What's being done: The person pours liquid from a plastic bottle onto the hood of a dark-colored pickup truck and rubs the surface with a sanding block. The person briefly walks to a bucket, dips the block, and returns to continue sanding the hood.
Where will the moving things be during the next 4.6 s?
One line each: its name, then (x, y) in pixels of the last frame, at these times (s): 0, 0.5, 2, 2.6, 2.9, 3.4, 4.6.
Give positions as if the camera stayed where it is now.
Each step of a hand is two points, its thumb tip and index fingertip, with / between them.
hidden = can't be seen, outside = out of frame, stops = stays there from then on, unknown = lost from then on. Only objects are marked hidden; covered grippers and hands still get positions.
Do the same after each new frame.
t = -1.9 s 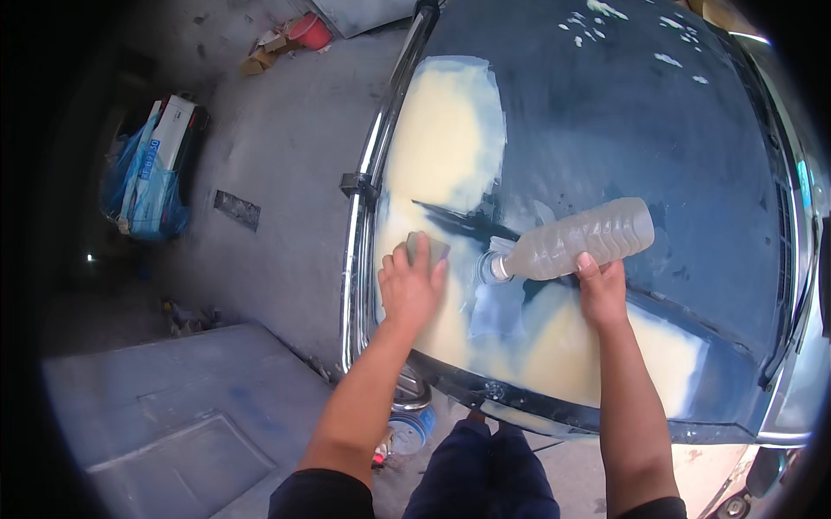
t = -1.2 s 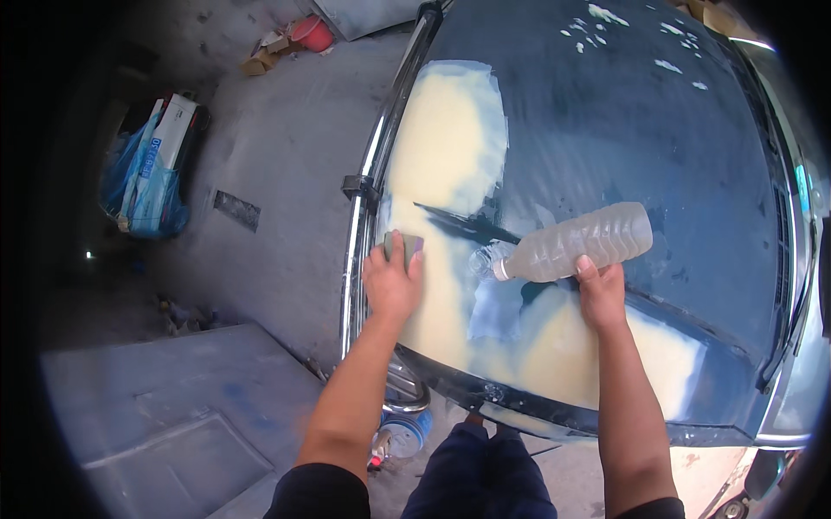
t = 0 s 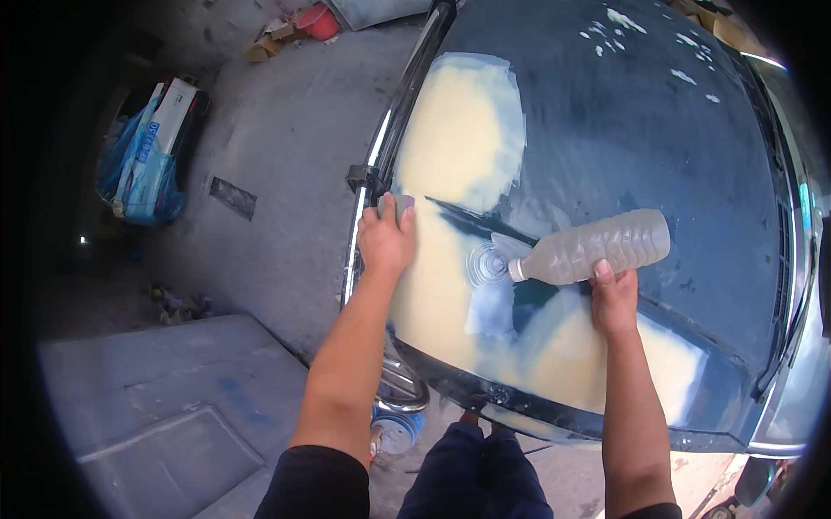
clear plastic bottle: (595, 249) (596, 250) (599, 249) (595, 249) (604, 247) (635, 263) (602, 315)
sanding block with purple sandpaper: (395, 215) (405, 213) (461, 269) (401, 210) (410, 249) (551, 354) (551, 354)
white bottle cap: (515, 270) (518, 272) (521, 271) (515, 272) (523, 263) (548, 257) (512, 300)
left hand: (410, 214)/(386, 196) (424, 219)/(402, 199) (472, 279)/(454, 246) (413, 206)/(390, 192) (417, 240)/(387, 222) (574, 338)/(558, 293) (501, 340)/(472, 293)
right hand: (599, 266)/(598, 240) (602, 267)/(599, 242) (603, 264)/(599, 241) (601, 266)/(600, 241) (613, 260)/(604, 237) (631, 285)/(640, 256) (585, 339)/(611, 300)

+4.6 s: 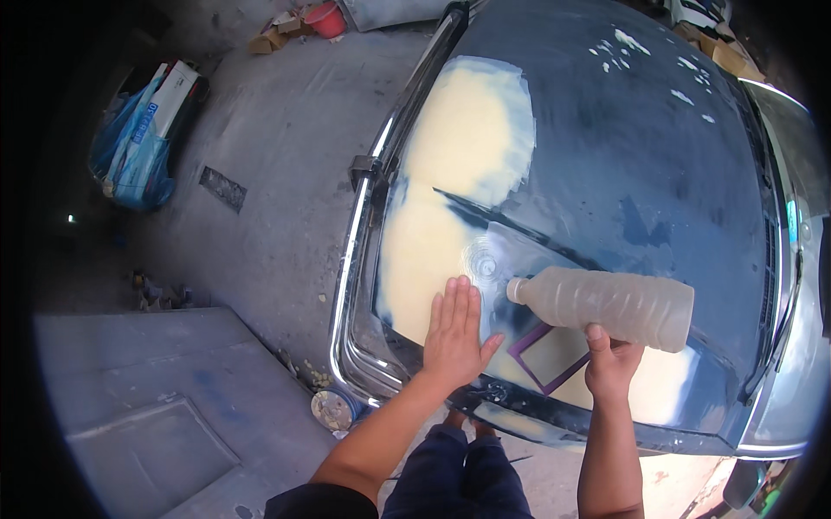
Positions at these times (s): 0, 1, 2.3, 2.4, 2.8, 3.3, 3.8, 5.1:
clear plastic bottle: (604, 305) (588, 314) (586, 348) (586, 350) (584, 345) (594, 352) (604, 368) (673, 350)
white bottle cap: (515, 291) (498, 298) (494, 325) (496, 326) (493, 322) (506, 325) (518, 344) (619, 343)
left hand: (497, 337)/(469, 287) (474, 330)/(438, 284) (437, 213)/(394, 192) (446, 213)/(403, 190) (470, 304)/(432, 256) (464, 220)/(420, 187) (460, 307)/(420, 265) (460, 301)/(417, 262)
right hand: (590, 327)/(611, 292) (572, 335)/(606, 296) (560, 373)/(614, 323) (560, 378)/(615, 328) (562, 371)/(615, 322) (571, 379)/(623, 333) (587, 394)/(632, 344) (689, 373)/(686, 344)

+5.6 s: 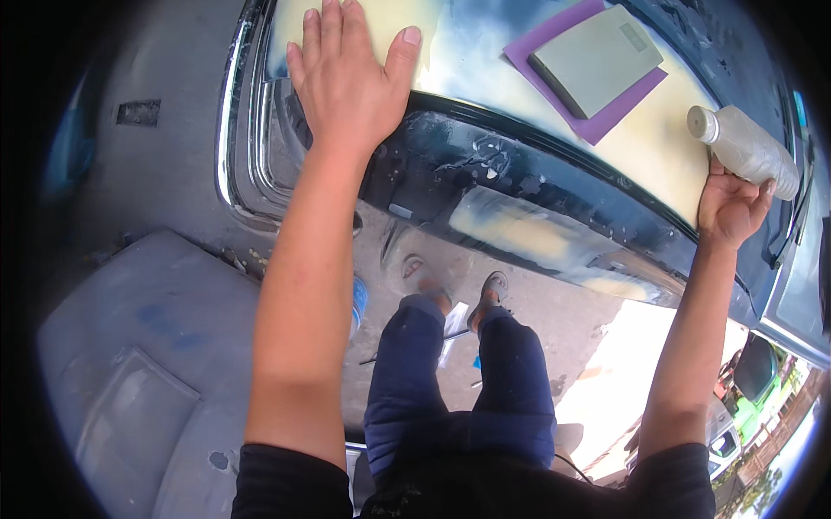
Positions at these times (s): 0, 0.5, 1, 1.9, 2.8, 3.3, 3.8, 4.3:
clear plastic bottle: (747, 148) (754, 123) (766, 227) (423, 343) (269, 360) (199, 278) (162, 228) (143, 155)
white bottle cap: (701, 123) (725, 85) (690, 176) (410, 356) (273, 376) (199, 301) (158, 242) (136, 163)
left hand: (414, 37)/outside (394, 41)/(335, 15) (404, 317)/(359, 279) (368, 394)/(354, 384) (277, 372)/(266, 371) (202, 295)/(195, 295) (160, 235)/(155, 237) (140, 157)/(135, 158)
right hand: (772, 178)/(758, 143) (768, 152)/(748, 119) (783, 283)/(773, 206) (440, 346)/(429, 337) (293, 312)/(293, 313) (195, 267)/(188, 244) (144, 194)/(131, 183) (144, 107)/(142, 89)

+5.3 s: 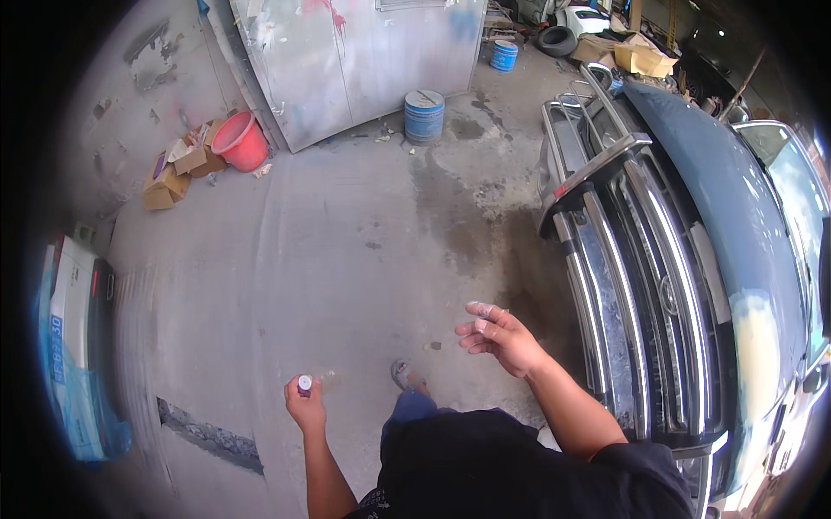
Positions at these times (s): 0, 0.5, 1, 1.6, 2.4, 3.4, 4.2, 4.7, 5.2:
clear plastic bottle: (316, 381) (412, 211) (451, 113) (465, 77) (504, 51) (554, 63) (566, 105) (556, 125) (554, 129)
white bottle cap: (304, 383) (411, 209) (457, 106) (482, 66) (517, 44) hidden hidden hidden hidden
left hand: (317, 378)/(303, 374) (418, 218)/(408, 202) (454, 137)/(440, 109) (457, 98)/(457, 80) (495, 59)/(500, 61) (556, 63)/(556, 63) (566, 107)/(564, 103) (556, 127)/(555, 124) (554, 130)/(552, 128)
right hand: (478, 321)/(466, 307) (432, 210)/(444, 184) (453, 111)/(459, 93) (477, 61)/(491, 66) (515, 47)/(519, 38) (568, 106)/(574, 118) (534, 126)/(536, 138) (511, 119)/(511, 131) (519, 117)/(517, 127)

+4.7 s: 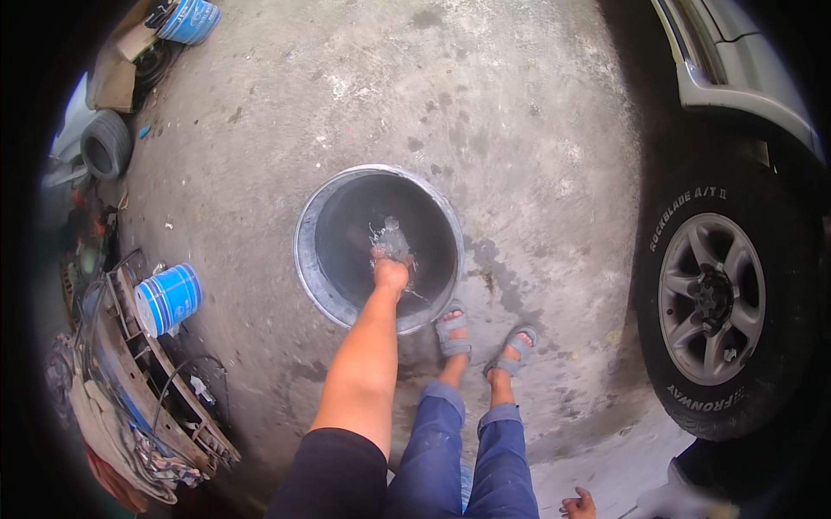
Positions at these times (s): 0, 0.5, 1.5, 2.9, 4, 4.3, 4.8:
clear plastic bottle: (393, 247) (401, 247) (407, 244) (406, 228) outside outside outside
left hand: (411, 257)/(382, 241) (416, 258)/(392, 247) (418, 249)/(402, 246) (422, 239)/(398, 227) outside/(674, 517) outside outside

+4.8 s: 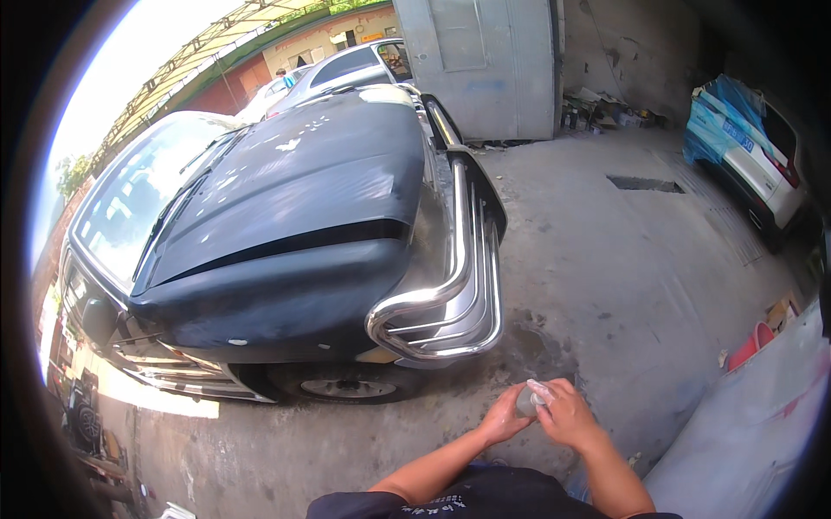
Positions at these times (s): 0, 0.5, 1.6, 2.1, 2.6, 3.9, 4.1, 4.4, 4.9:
clear plastic bottle: (527, 402) (577, 360) (635, 216) (593, 159) (538, 117) (391, 73) (374, 85) (365, 96) (371, 93)
white bottle cap: (538, 398) (590, 351) (638, 215) (594, 157) (537, 116) (391, 71) (370, 84) (359, 95) (360, 98)
left hand: (534, 416)/(525, 382) (572, 382)/(572, 348) (633, 244)/(623, 226) (596, 181)/(584, 171) (545, 140)/(527, 136) (393, 68)/(385, 76) (377, 79)/(368, 89) (366, 89)/(359, 101) (373, 87)/(364, 98)
right hand: (540, 408)/(531, 381) (585, 359)/(594, 335) (636, 220)/(636, 206) (594, 162)/(591, 151) (539, 121)/(533, 111) (441, 71)/(434, 66) (421, 76)/(413, 72) (396, 78)/(386, 75) (350, 94)/(334, 89)

